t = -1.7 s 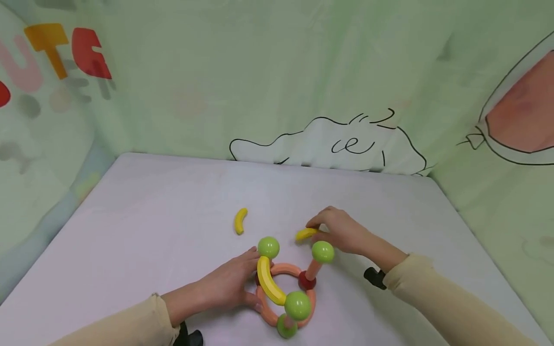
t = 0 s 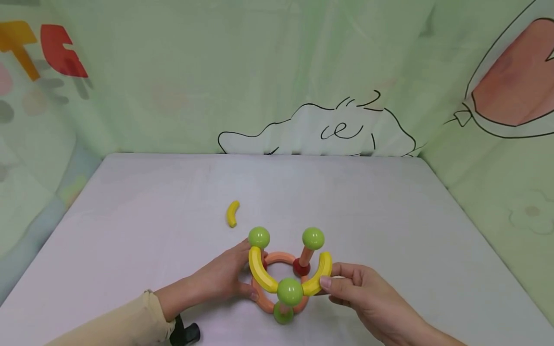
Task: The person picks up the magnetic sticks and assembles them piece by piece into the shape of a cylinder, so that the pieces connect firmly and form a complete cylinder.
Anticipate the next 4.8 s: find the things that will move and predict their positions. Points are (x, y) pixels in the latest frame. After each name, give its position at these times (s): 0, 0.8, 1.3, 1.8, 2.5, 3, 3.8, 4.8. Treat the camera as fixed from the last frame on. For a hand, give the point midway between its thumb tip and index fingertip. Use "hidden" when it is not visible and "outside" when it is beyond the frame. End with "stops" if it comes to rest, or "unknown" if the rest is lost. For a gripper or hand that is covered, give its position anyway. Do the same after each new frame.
curved yellow magnetic stick: (321, 277) (317, 275) (317, 275) (318, 277) (317, 282) (317, 282) (313, 287) (298, 296)
left hand: (277, 279) (277, 281) (278, 280) (278, 277) (278, 274) (278, 274) (280, 272) (277, 263)
right hand: (330, 278) (325, 275) (325, 277) (326, 280) (333, 282) (319, 283) (323, 284) (326, 299)

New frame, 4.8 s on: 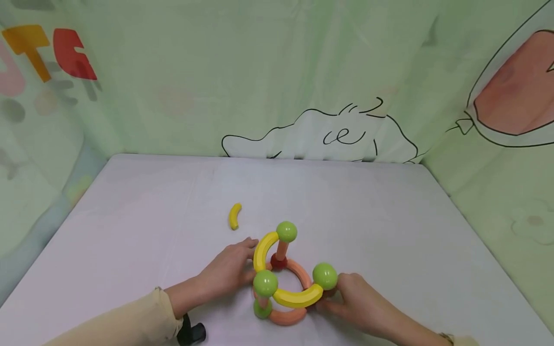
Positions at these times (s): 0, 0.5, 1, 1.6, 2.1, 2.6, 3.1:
curved yellow magnetic stick: (298, 299) (295, 302) (294, 301) (290, 303) (276, 298) (266, 285) hidden
left hand: (278, 265) (281, 268) (266, 278) (274, 303) (272, 292) (270, 274) unknown
right hand: (325, 303) (326, 286) (309, 272) (310, 276) (316, 278) (308, 274) unknown

